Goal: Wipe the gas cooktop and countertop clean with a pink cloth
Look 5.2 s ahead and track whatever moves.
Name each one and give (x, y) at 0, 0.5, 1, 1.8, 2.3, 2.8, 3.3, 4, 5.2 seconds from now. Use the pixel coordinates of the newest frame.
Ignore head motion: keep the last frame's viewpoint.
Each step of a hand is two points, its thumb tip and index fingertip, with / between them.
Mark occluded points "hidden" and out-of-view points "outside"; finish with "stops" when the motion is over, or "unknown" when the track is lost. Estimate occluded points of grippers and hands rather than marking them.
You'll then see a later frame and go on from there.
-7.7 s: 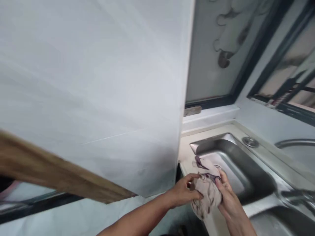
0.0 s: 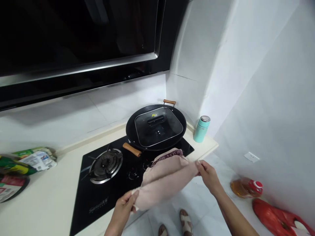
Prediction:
pink cloth: (166, 178) (160, 169) (187, 183) (189, 190) (181, 148) (193, 144) (162, 176) (210, 146) (157, 184)
left hand: (141, 192)/(139, 199) (144, 189)/(138, 180) (122, 191)/(119, 190) (120, 190)/(115, 192) (120, 192)/(115, 192) (120, 193)/(115, 194) (120, 193)/(115, 193) (120, 191)/(115, 192) (122, 197)/(120, 194)
right hand: (196, 160)/(195, 168) (160, 169)/(164, 156) (195, 180)/(190, 172) (190, 186)/(186, 182) (179, 146)/(180, 140) (177, 144)/(178, 136) (162, 184)/(159, 179) (215, 148)/(211, 141) (150, 195)/(146, 186)

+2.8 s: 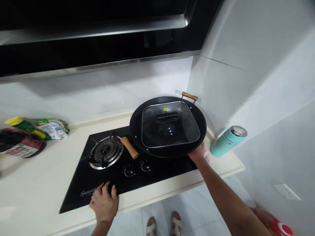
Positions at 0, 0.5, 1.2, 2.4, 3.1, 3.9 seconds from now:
pink cloth: (207, 155) (159, 182) (230, 163) (152, 189) (119, 186) (111, 211)
left hand: (112, 185)/(109, 182) (112, 184)/(109, 181) (113, 183)/(109, 180) (113, 189)/(113, 184) (42, 219)/(44, 214) (44, 217)/(46, 211)
right hand: (186, 149)/(190, 140) (157, 191)/(156, 183) (238, 168)/(233, 157) (142, 198)/(140, 186) (101, 200)/(108, 182) (98, 232)/(98, 215)

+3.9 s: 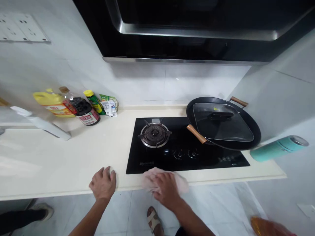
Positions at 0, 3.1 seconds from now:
pink cloth: (163, 180) (174, 142)
left hand: (111, 171)/(108, 167) (111, 159)/(111, 156)
right hand: (155, 192)/(153, 180) (160, 152)/(163, 148)

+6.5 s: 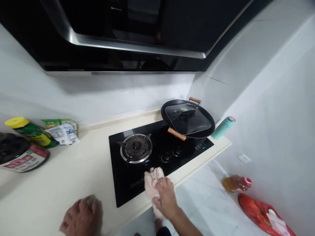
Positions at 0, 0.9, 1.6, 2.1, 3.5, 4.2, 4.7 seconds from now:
pink cloth: (155, 187) (169, 150) (172, 163) (158, 176) (160, 175) (168, 200) (167, 177)
right hand: (156, 198)/(155, 189) (168, 143)/(166, 144) (173, 167)/(174, 158) (162, 171)/(165, 161) (157, 181)/(158, 170) (173, 192)/(171, 187) (161, 188)/(164, 177)

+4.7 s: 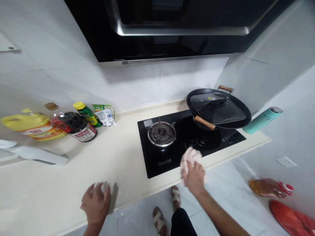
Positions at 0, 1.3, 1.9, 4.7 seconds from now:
pink cloth: (190, 162) (148, 167) (122, 165) (119, 229)
right hand: (185, 169)/(187, 161) (179, 156)/(180, 149) (180, 156)/(181, 150) (181, 158)/(180, 152)

